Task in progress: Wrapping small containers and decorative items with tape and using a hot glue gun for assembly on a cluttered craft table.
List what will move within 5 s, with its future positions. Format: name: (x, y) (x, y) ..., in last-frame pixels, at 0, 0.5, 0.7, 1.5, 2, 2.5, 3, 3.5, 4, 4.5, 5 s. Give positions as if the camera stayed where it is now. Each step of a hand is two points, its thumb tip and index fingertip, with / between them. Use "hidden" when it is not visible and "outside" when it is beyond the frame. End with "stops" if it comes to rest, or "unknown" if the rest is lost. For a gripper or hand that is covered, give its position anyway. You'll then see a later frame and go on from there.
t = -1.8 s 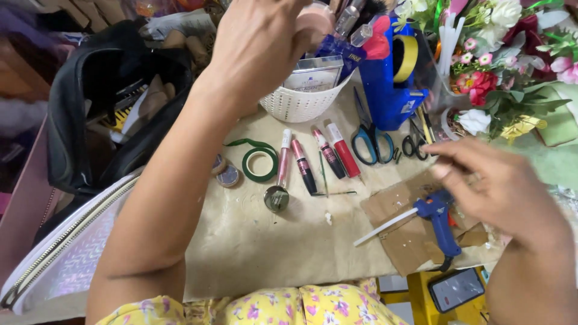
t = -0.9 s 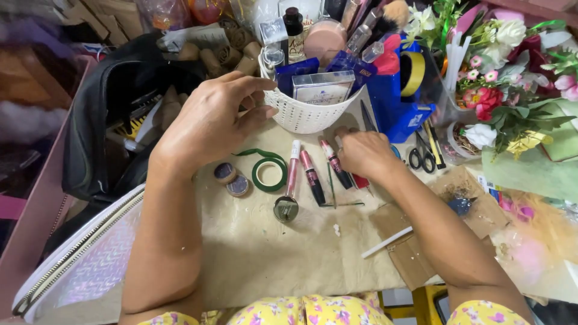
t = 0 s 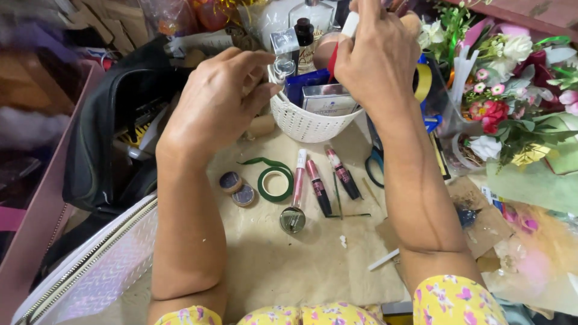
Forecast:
red lip gloss tube with white cap: (341, 45) (325, 52) (320, 54) stops
left hand: (275, 88)/(273, 58) (271, 89)/(269, 60) (267, 87)/(265, 59) (261, 89)/(258, 64) (268, 90)/(265, 67) (285, 56)/(282, 31) (317, 33)/(311, 37) (322, 23)/(329, 22) (311, 23)/(315, 35) (311, 11)/(308, 12) (307, 31)/(309, 32)
right hand: (347, 36)/(355, 6) (346, 65)/(333, 51) (346, 61)/(338, 64) outside/(390, 13) (552, 75)/(533, 36) outside outside outside outside outside outside/(577, 191)

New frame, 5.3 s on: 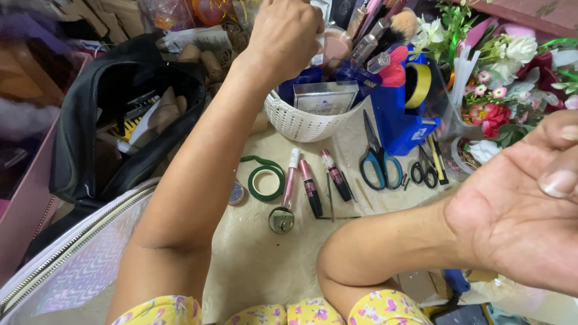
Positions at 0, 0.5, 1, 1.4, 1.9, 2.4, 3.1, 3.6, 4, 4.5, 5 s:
red lip gloss tube with white cap: (318, 54) (308, 79) (290, 125) (323, 160) (363, 151) (356, 159) (355, 157) (353, 159) stops

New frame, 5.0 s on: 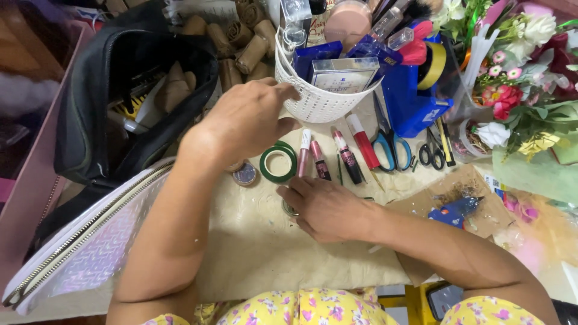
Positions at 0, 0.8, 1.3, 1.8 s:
dark round jar with shiny lid: (290, 206) (332, 4) (325, 26) (324, 27)
left hand: (292, 123)/(295, 98) (307, 114)/(317, 59) stops
right hand: (295, 220)/(291, 200) (320, 20)/outside (316, 45)/(320, 13) (319, 36)/(317, 12)

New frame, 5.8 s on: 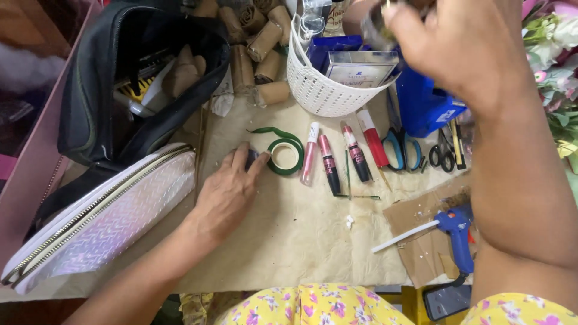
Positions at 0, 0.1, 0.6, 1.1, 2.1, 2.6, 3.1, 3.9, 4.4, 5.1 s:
dark round jar with shiny lid: (381, 27) (372, 71) (307, 213) (311, 210) stops
pair of small purple eyeshadow pots: (249, 159) (250, 160) (279, 95) (365, 21) (278, 206) stops
taped brown cardboard roll: (272, 93) (272, 93) hidden hidden hidden (323, 69) outside (346, 17) (328, 58) (262, 118)
black zippered bag: (140, 86) (140, 86) (140, 86) (140, 86) (140, 86) (140, 86) (140, 86) (140, 86) (127, 72) (99, 71)
left hand: (237, 179)/(265, 152) (241, 182)/(266, 157) (280, 110)/(294, 73) (352, 36)/outside (284, 87)/(279, 82) (304, 87)/(314, 53) (336, 82)/(332, 40) (320, 62)/(314, 27) (231, 41)/(238, 29) (156, 30)/outside
right hand: (388, 27)/(407, 22) (376, 75)/(374, 63) (318, 222)/(308, 206) (373, 26)/(375, 5) (284, 207)/(272, 187) (340, 74)/(340, 31) outside (342, 22)/(349, 6) (338, 57)/(345, 37) (255, 73)/(236, 49)

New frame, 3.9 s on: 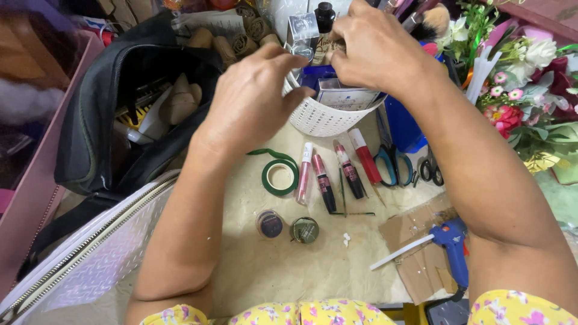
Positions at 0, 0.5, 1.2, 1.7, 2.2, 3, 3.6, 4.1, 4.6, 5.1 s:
taped brown cardboard roll: (332, 50) (316, 92) (256, 143) stops
taped brown cardboard roll: hidden hidden hidden hidden hidden hidden outside (331, 40) (351, 34) (333, 47)
black zippered bag: (135, 107) (125, 106) (98, 105) (86, 106) (88, 104) (85, 101) (90, 98) (118, 100) stops
left hand: (310, 92)/(303, 59) (225, 72)/(232, 60) (153, 64)/(158, 30) (145, 63)/(142, 25) (150, 60)/(144, 23) (150, 57)/(152, 24) (166, 48)/(166, 20) (338, 63)/(327, 16) (315, 59)/(307, 34) (306, 66)/(299, 42)
right hand: (329, 53)/(335, 38) (326, 89)/(332, 72) (249, 100)/(230, 78) (226, 86)/(215, 60) (235, 49)/(247, 13) (238, 47)/(254, 20) (216, 4)/outside (343, 26)/(336, 19) (342, 39)/(356, 18) (327, 52)/(340, 43)

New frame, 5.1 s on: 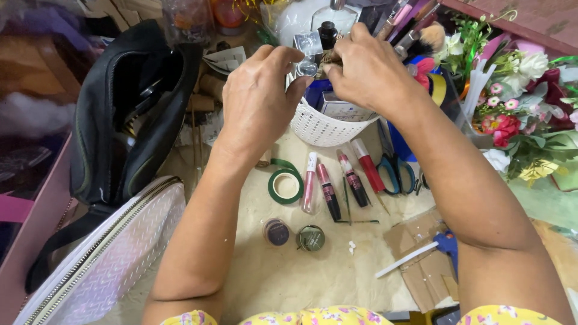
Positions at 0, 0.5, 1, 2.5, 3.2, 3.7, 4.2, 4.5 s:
dark round jar with shiny lid: (311, 238) (311, 238) (311, 238) (311, 238) (334, 43) (337, 53) (337, 59) (339, 61)
left hand: (306, 79)/(299, 57) (304, 80)/(296, 58) (300, 83)/(295, 61) (306, 250)/(308, 207) (328, 64)/(327, 19) (330, 70)/(327, 36) (333, 73)/(335, 41) (333, 69)/(329, 58)
right hand: (325, 67)/(338, 57) (367, 70)/(337, 66) (361, 76)/(327, 77) (355, 75)/(328, 68) (374, 75)/(339, 71) (390, 55)/(366, 42) (373, 64)/(344, 60) (371, 69)/(345, 65)

